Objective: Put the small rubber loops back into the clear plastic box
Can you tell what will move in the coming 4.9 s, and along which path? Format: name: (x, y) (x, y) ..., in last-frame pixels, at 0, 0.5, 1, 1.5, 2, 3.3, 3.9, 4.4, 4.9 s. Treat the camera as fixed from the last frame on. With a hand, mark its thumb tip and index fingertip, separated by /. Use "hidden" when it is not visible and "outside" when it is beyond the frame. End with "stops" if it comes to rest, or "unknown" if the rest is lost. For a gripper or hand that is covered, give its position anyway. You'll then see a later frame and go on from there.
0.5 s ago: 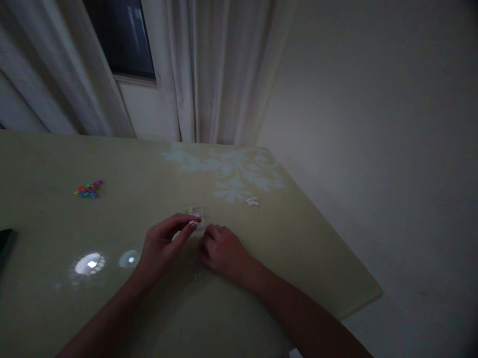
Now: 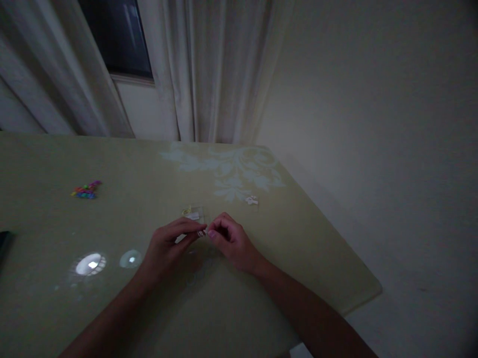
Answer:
bunch of pale pink loops: (202, 233) (202, 230) (203, 233) (203, 234) (207, 237) (208, 234) (197, 224) hidden hidden
left hand: (199, 232)/(206, 228) (202, 231)/(204, 230) (202, 231)/(205, 228) (201, 234)/(205, 230) (208, 236)/(211, 235) (205, 234)/(211, 230) (192, 224)/(198, 222) (178, 219)/(185, 225) (187, 232)/(195, 231)
right hand: (208, 231)/(210, 235) (210, 229)/(211, 231) (222, 240)/(221, 237) (218, 233)/(219, 232) (207, 239)/(213, 236) (210, 236)/(211, 235) (214, 226)/(212, 226) (218, 217)/(218, 222) (207, 244)/(206, 242)

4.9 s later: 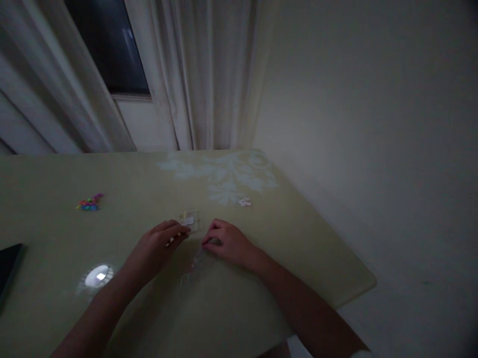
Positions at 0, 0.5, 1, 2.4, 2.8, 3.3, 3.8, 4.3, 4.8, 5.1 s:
bunch of light blue loops: hidden hidden hidden (193, 236) (192, 234) (193, 238) (194, 239) (199, 248) (188, 234) (188, 235)
left hand: (184, 236)/(191, 235) (205, 257)/(209, 262) (201, 256)/(205, 261) (191, 237)/(195, 233) (190, 235)/(193, 232) (189, 237)/(193, 236) (191, 238)/(193, 238) (195, 245)/(199, 246) (184, 235)/(188, 231) (184, 234)/(188, 232)
right hand: (204, 248)/(202, 245) (211, 246)/(210, 242) (213, 238)/(214, 237) (200, 261)/(202, 254) (206, 271)/(206, 267) (206, 271)/(206, 266) (208, 268)/(208, 263) (204, 249)/(207, 247) (193, 280)/(197, 270) (199, 285)/(200, 280)

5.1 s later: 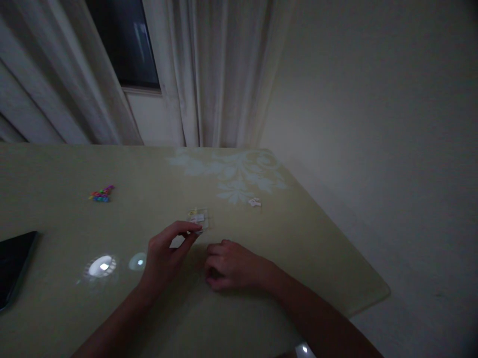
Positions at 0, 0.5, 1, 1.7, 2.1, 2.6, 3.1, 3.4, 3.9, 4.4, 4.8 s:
bunch of light blue loops: (199, 232) (207, 244) (204, 238) (207, 240) (212, 246) (201, 233) (200, 233) (205, 238) (206, 239) (208, 238) (210, 243)
left hand: (195, 231)/(199, 229) (204, 241)/(209, 237) (202, 238)/(206, 235) (203, 239)/(208, 237) (208, 245)/(212, 245) (200, 234)/(204, 230) (197, 233)/(202, 230) (203, 238)/(205, 235) (205, 239)/(209, 236) (205, 240)/(208, 236) (207, 242)/(212, 240)
right hand: (207, 283)/(208, 277) (214, 242)/(218, 243) (224, 230)/(225, 231) (229, 242)/(228, 240) (215, 245)/(219, 242) (199, 270)/(204, 258) (201, 281)/(204, 273) (216, 233)/(219, 237) (221, 226)/(222, 229) (232, 240)/(230, 240) (229, 232)/(229, 231)

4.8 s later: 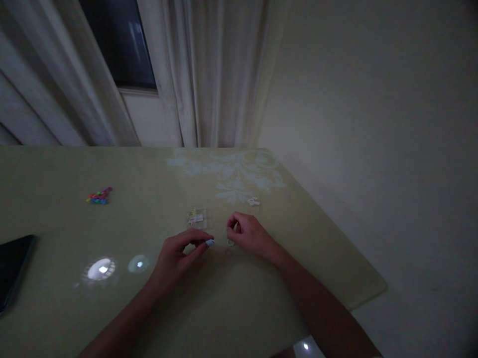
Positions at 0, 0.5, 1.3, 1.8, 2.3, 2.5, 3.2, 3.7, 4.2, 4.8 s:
bunch of light blue loops: (210, 243) (211, 242) (208, 240) (212, 243) (208, 238) (197, 223) (200, 221) stops
left hand: (207, 242)/(211, 240) (209, 242)/(214, 237) (205, 240)/(210, 236) (209, 243)/(214, 240) (203, 238)/(208, 235) (196, 223)/(201, 222) (191, 219)/(201, 220) (201, 247)/(209, 249) (196, 249)/(201, 250) (200, 243)/(205, 246)
right hand: (228, 231)/(228, 230) (216, 242)/(216, 240) (234, 245)/(232, 245) (218, 242)/(217, 240) (219, 235)/(217, 233) (223, 224)/(222, 223) (223, 223)/(220, 222) (227, 253)/(225, 249) (226, 252)/(226, 249) (220, 245)/(219, 241)

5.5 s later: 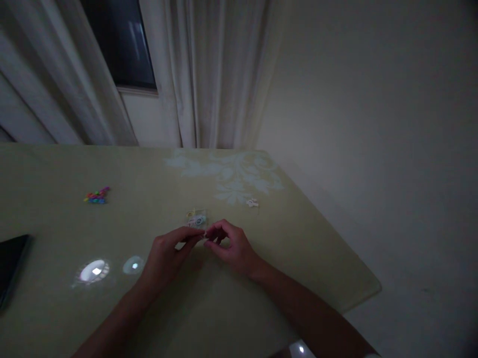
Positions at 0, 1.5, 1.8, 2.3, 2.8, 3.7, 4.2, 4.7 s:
bunch of bright pink loops: (205, 235) (196, 232) (197, 235) (207, 244) (203, 234) (204, 238) (200, 232) (202, 234)
right hand: (205, 245)/(205, 237) (208, 249)/(209, 246) (211, 251)/(214, 250) (208, 243)/(212, 247) (200, 267)/(199, 261) (205, 243)/(208, 241) (201, 267)/(204, 263) (202, 265)/(205, 260)

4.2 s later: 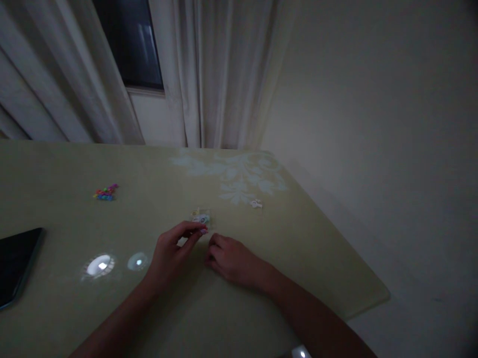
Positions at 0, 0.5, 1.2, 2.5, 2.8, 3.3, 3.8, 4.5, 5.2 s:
clear plastic box: (201, 217) (201, 217) (201, 217) (201, 217) (202, 218) (216, 236) (221, 234) (268, 199) (268, 199)
clear lid with white sticker: (256, 204) (256, 204) (256, 204) (256, 204) (254, 204) (222, 231) (222, 230) (269, 195) (269, 195)
bunch of bright pink loops: (204, 231) (206, 234) (210, 238) hidden (201, 214) hidden hidden hidden hidden
left hand: (201, 232)/(205, 229) (201, 233)/(206, 231) (204, 236)/(210, 234) (195, 208)/(205, 209) (194, 227)/(193, 207) (212, 244)/(210, 215) (213, 243)/(215, 221) (214, 252)/(221, 246) (212, 246)/(219, 244)
right hand: (204, 266)/(207, 262) (206, 264)/(208, 260) (215, 231)/(217, 240) (248, 203)/(250, 201) (244, 216)/(249, 200) (217, 246)/(214, 224) (219, 242)/(215, 226) (199, 263)/(196, 225) (210, 242)/(200, 224)

